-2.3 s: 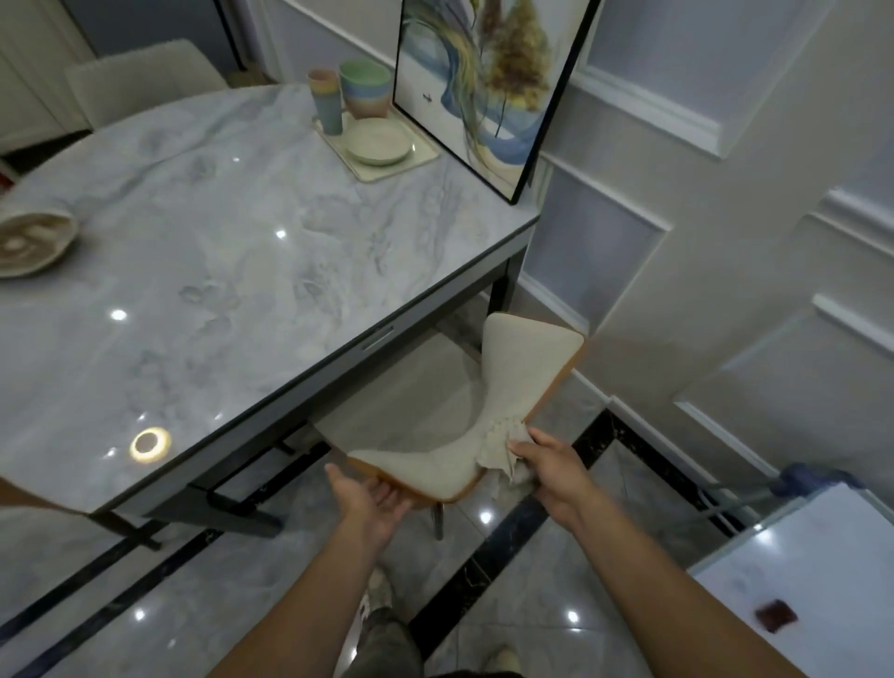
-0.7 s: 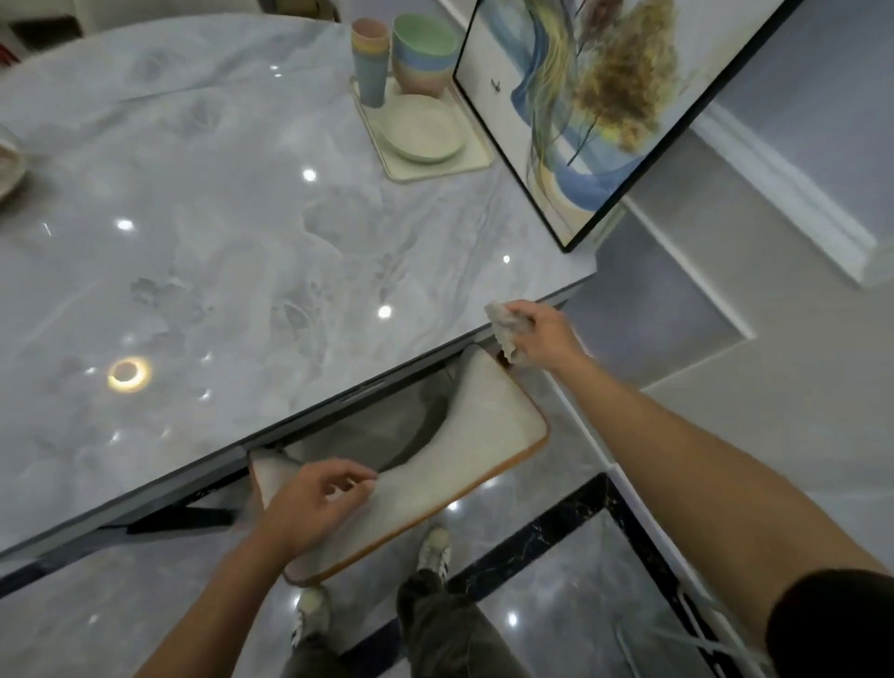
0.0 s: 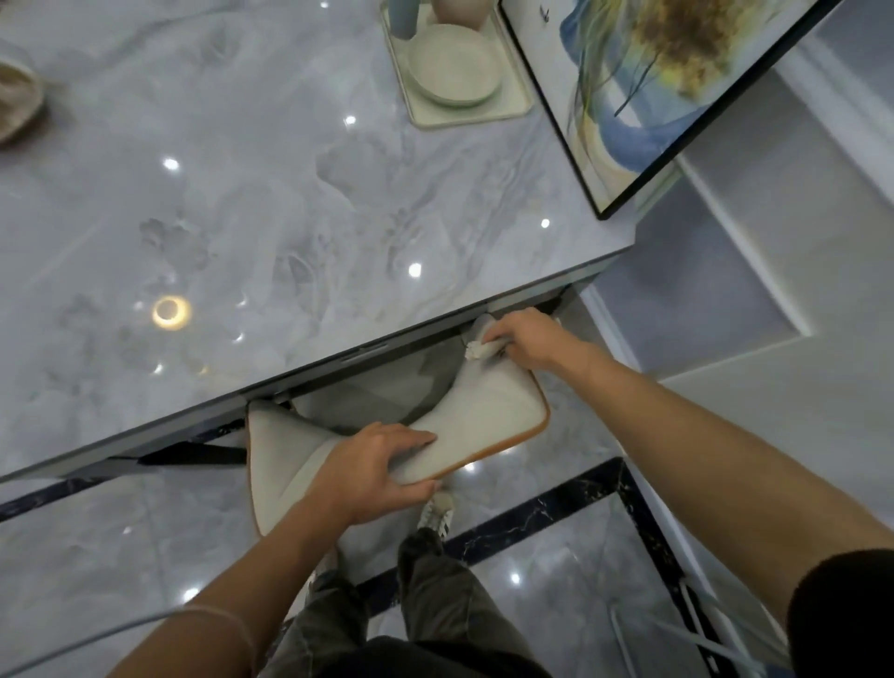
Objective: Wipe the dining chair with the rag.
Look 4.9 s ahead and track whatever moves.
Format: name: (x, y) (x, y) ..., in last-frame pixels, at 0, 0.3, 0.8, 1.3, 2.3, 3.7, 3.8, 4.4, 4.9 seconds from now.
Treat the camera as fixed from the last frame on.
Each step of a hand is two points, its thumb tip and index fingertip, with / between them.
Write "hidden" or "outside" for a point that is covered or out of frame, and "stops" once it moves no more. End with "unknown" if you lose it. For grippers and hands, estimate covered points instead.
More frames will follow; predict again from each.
gray-beige rag: (483, 345) (508, 389) (445, 448) (258, 498) (260, 516) (534, 355) (540, 370) (535, 452) (479, 477)
left hand: (437, 483)/(435, 433) (437, 483)/(433, 432) (312, 546)/(317, 475) (164, 577)/(182, 554) (165, 476)/(180, 474) (551, 399)/(546, 379) (544, 399)/(544, 382) (534, 390)/(534, 395) (433, 446)/(450, 442)
right hand: (513, 348)/(487, 345) (531, 391)/(502, 381) (454, 461)/(436, 435) (262, 509)/(269, 496) (295, 494)/(268, 498) (540, 367)/(534, 348) (539, 388)/(542, 365) (521, 465)/(541, 449) (464, 493)/(474, 474)

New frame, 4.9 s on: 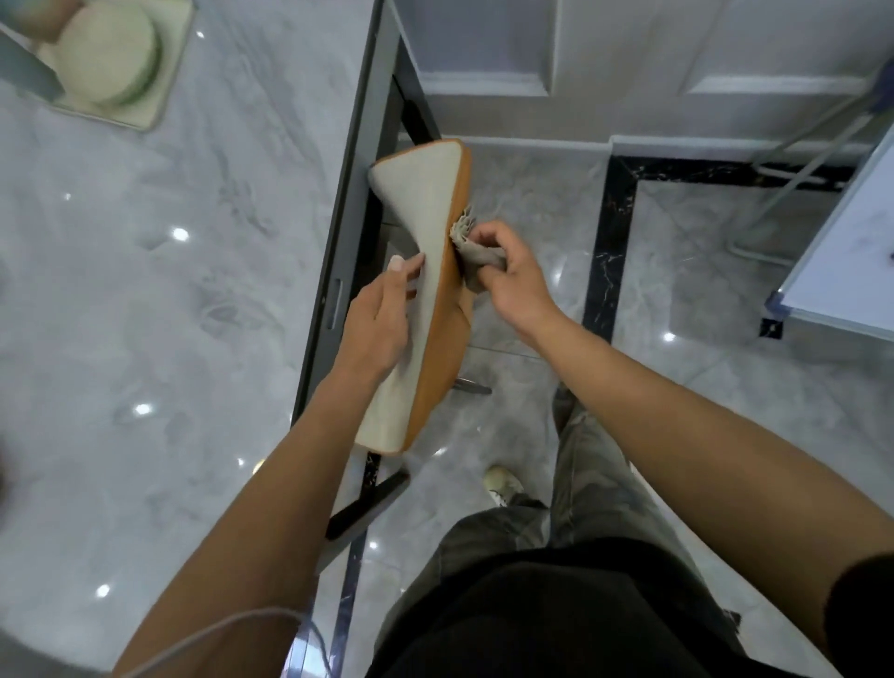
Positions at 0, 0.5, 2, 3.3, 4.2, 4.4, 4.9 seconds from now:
gray-beige rag: (474, 250) (442, 405) (345, 451) outside outside outside outside
left hand: (396, 259)/(423, 256) (359, 390)/(395, 381) (251, 574)/(300, 568) outside outside outside outside
right hand: (481, 274)/(466, 251) (438, 425)/(430, 415) (347, 486)/(352, 454) outside outside outside outside

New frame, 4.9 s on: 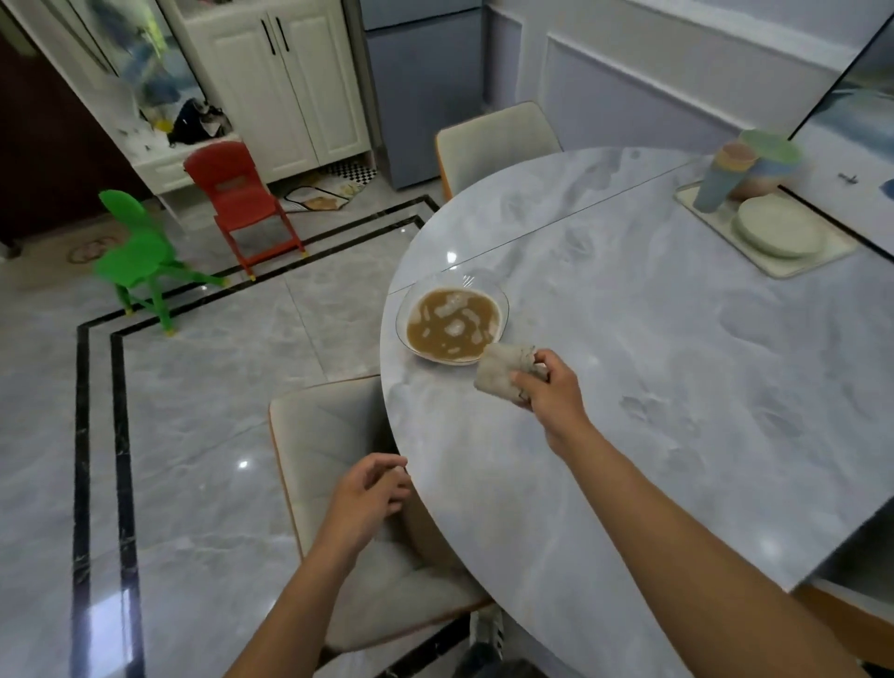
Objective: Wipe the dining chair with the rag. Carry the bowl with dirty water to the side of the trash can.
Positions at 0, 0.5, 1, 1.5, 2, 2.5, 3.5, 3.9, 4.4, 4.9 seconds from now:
gray-beige rag: (506, 372) (452, 324) (445, 315) (442, 317) (441, 317) (426, 326) (269, 403) (80, 521) outside outside
clear glass bowl of dirty water: (453, 322) (453, 322) (453, 322) (455, 324) (454, 324) (440, 330) (287, 395) (118, 497) outside outside
left hand: (399, 469)/(407, 464) (382, 378)/(384, 374) (390, 319)/(387, 318) (406, 319)/(406, 309) (404, 321)/(408, 307) (387, 334)/(393, 321) (230, 447)/(234, 431) (30, 596)/(35, 571) outside outside
right hand: (515, 381)/(516, 369) (455, 316)/(456, 313) (490, 320)/(503, 322) (487, 338)/(494, 320) (485, 338)/(496, 318) (479, 340)/(482, 317) (341, 372)/(335, 338) (173, 457)/(161, 423) outside outside

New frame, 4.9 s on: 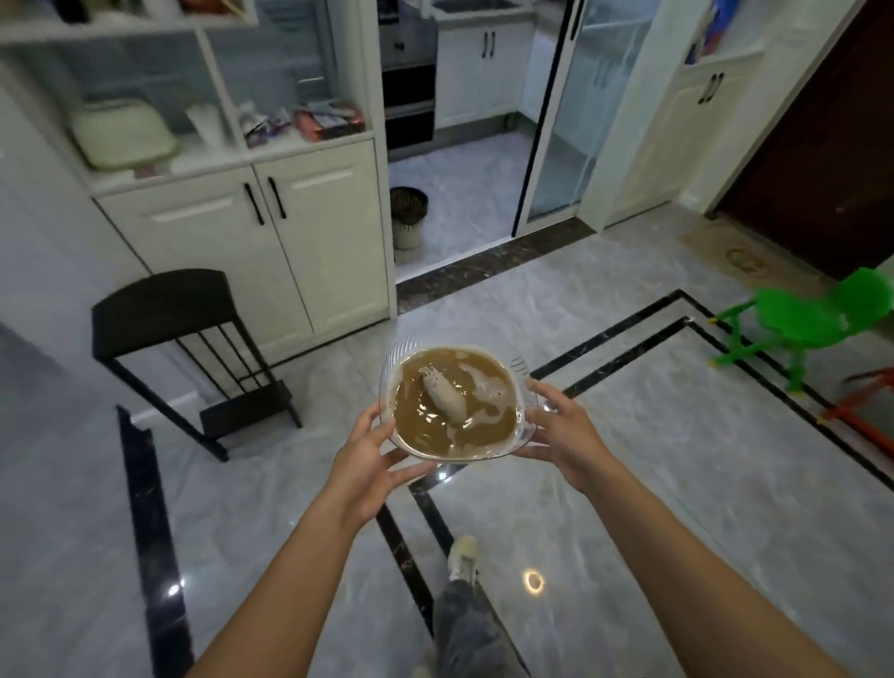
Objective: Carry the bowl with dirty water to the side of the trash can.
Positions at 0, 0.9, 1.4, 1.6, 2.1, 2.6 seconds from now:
gray-beige rag: (443, 394) (294, 283) (198, 259) (174, 263) (154, 281) (148, 289)
clear glass bowl of dirty water: (455, 401) (299, 286) (204, 266) (179, 267) (158, 285) (146, 291)
left hand: (395, 417)/(399, 400) (261, 313)/(257, 309) (166, 285)/(162, 285) (144, 289)/(138, 286) (126, 306)/(122, 307) (119, 316)/(113, 315)
right hand: (524, 414)/(521, 383) (354, 277)/(343, 261) (254, 259)/(256, 247) (224, 257)/(231, 248) (204, 273)/(205, 264) (189, 274)/(191, 268)

